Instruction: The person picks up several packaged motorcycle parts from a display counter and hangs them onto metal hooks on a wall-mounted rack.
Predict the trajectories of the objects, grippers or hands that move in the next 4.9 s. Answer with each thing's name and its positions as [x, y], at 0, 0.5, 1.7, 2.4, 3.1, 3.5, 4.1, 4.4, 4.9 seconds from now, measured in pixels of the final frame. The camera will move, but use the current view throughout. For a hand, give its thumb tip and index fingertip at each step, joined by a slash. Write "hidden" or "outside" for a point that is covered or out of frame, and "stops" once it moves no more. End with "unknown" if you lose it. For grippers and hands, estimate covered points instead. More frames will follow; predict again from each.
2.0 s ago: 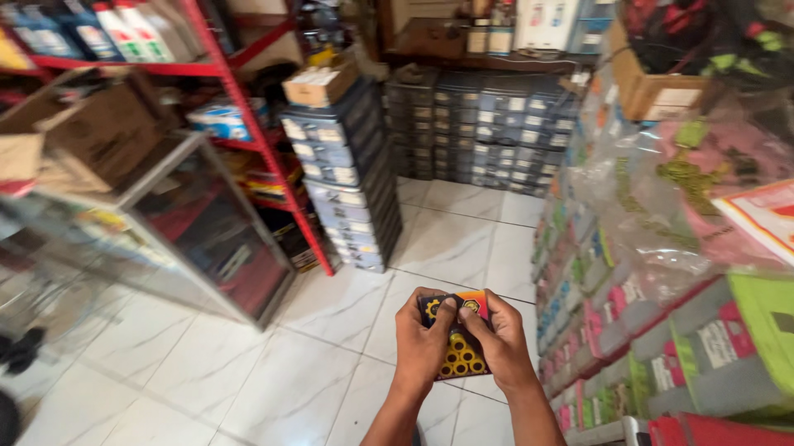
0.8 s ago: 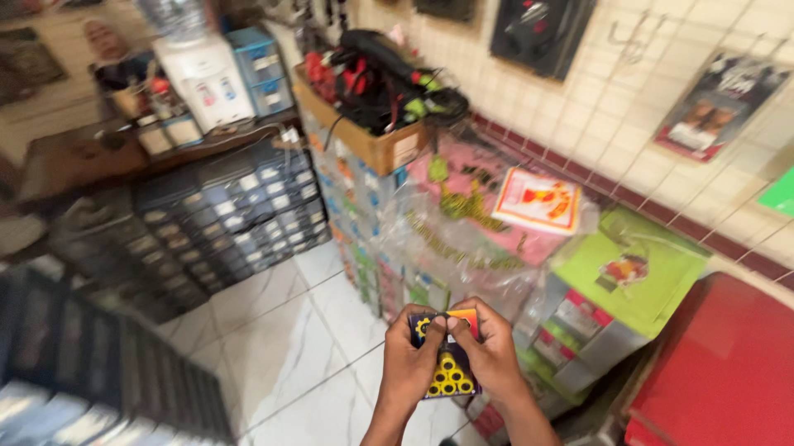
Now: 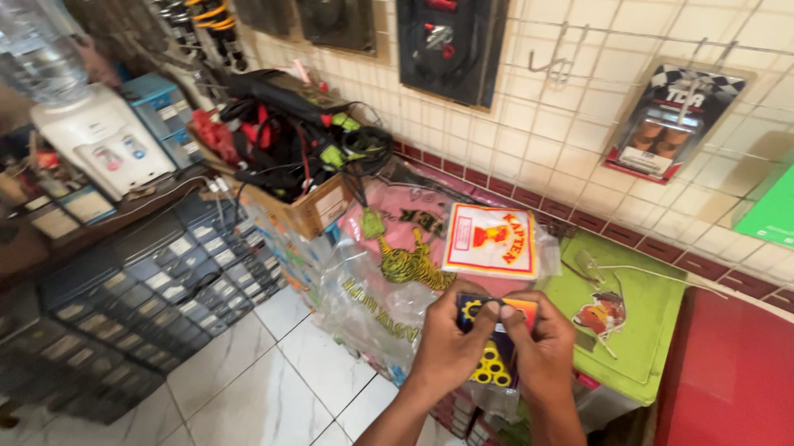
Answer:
blister pack of yellow roller weights: [494, 343] [529, 302] [528, 121] [548, 86] [554, 90] [556, 86] [551, 89] [551, 89] hidden
left hand: [496, 304]/[486, 306] [531, 257]/[522, 256] [523, 47]/[524, 54] [530, 52]/[528, 22] [534, 64]/[548, 50] [535, 74]/[549, 45] [493, 196]/[508, 156] [540, 334]/[573, 303] outside
right hand: [506, 307]/[505, 302] [549, 274]/[551, 270] [546, 60]/[546, 59] [561, 77]/[581, 36] [528, 117]/[545, 71] [526, 118]/[547, 75] [501, 205]/[544, 150] [553, 359]/[631, 343] outside

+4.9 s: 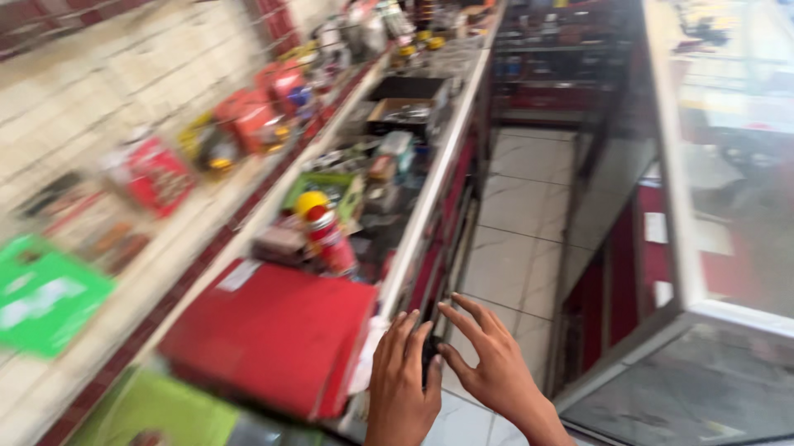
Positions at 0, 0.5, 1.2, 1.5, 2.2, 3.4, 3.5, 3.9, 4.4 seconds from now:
left hand: [435, 359]/[425, 321] [561, 294]/[559, 265] [549, 171]/[550, 157] [539, 137]/[539, 126] [563, 70]/[564, 60] [574, 10]/[577, 3] [576, 6]/outside outside outside
right hand: [441, 348]/[441, 304] [572, 295]/[580, 261] [567, 175]/[580, 157] [555, 142]/[566, 126] [574, 67]/[583, 58] [579, 8]/[586, 2] [582, 1]/outside outside outside

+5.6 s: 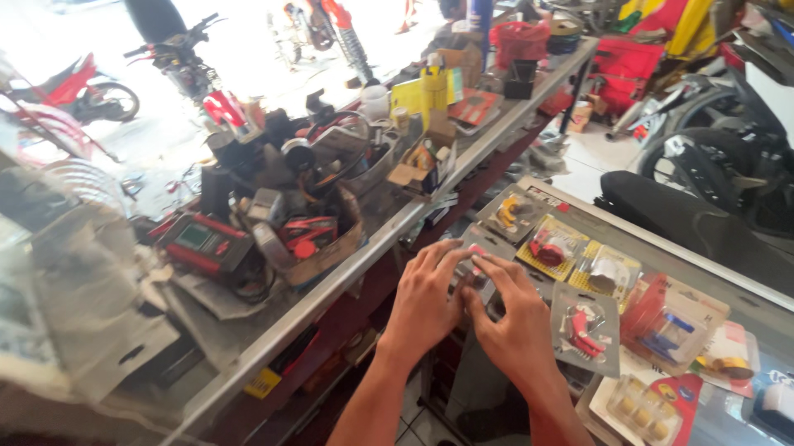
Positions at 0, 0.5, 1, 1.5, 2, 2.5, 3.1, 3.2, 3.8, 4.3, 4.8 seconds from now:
dark blister pack with gold hook: [510, 213] [510, 213] [520, 210] [513, 193] [548, 254] [662, 436] outside outside hidden hidden hidden
left hand: [464, 285]/[466, 250] [528, 201]/[491, 180] [527, 211]/[503, 184] [523, 195]/[507, 163] [515, 250]/[546, 185] [577, 445]/[684, 346] outside outside unknown
right hand: [467, 291]/[477, 254] [494, 251]/[511, 227] [500, 233]/[521, 216] [513, 210]/[546, 188] [571, 268]/[616, 238] outside unknown

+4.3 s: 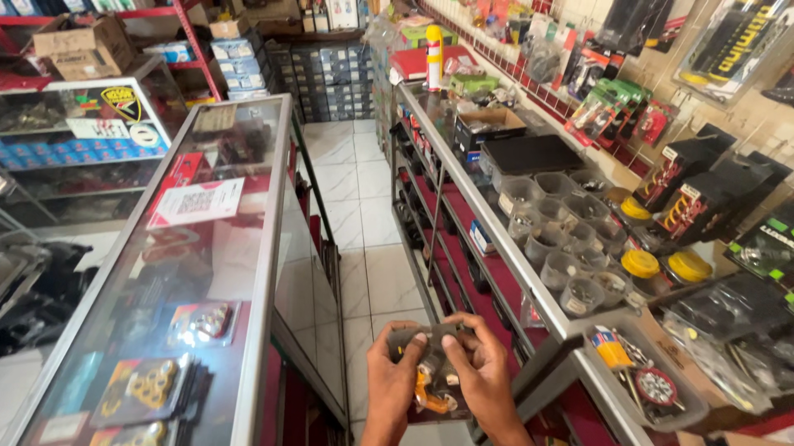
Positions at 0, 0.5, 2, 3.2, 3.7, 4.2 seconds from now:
dark blister pack with gold hook: [433, 374] [422, 291] [433, 135] [495, 82] outside outside
left hand: [422, 337]/[423, 338] [421, 260]/[419, 263] [435, 113]/[434, 119] [498, 56]/[498, 64] outside outside
right hand: [448, 342]/[446, 324] [431, 260]/[428, 255] [442, 117]/[441, 121] [512, 73]/[513, 76] outside outside

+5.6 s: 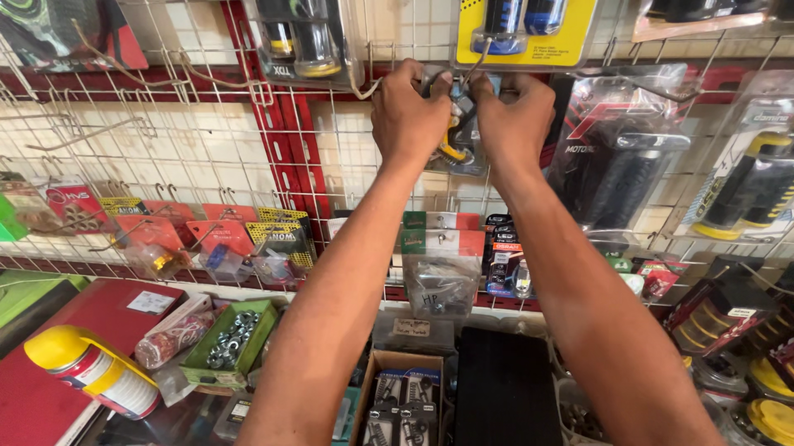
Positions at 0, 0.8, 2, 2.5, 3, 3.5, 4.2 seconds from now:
dark blister pack with gold hook: [459, 126] [455, 109] [465, 127] [476, 121] [482, 116] [486, 114] [486, 122]
left hand: [449, 75]/[430, 80] [450, 79]/[421, 72] [429, 192]/[437, 122] [444, 172]/[454, 105] [465, 100]/[462, 76] [462, 92]/[464, 67] [470, 113]/[456, 96]
right hand: [477, 77]/[489, 91] [453, 158]/[463, 93] [463, 189]/[474, 112] [469, 203]/[468, 138] [462, 203]/[459, 161] [465, 201]/[461, 157] [470, 214]/[470, 158]

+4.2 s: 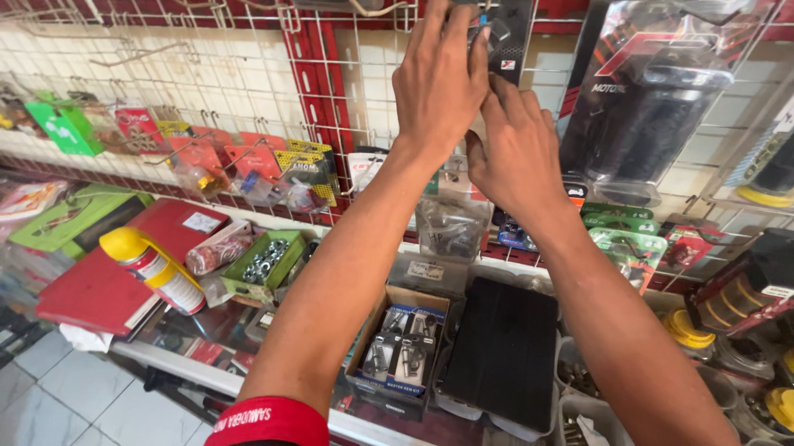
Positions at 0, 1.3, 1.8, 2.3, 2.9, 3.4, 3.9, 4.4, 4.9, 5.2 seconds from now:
left hand: [484, 33]/[471, 13] outside/[305, 437] outside outside unknown
right hand: [478, 145]/[481, 84] [354, 444]/[320, 407] outside outside unknown

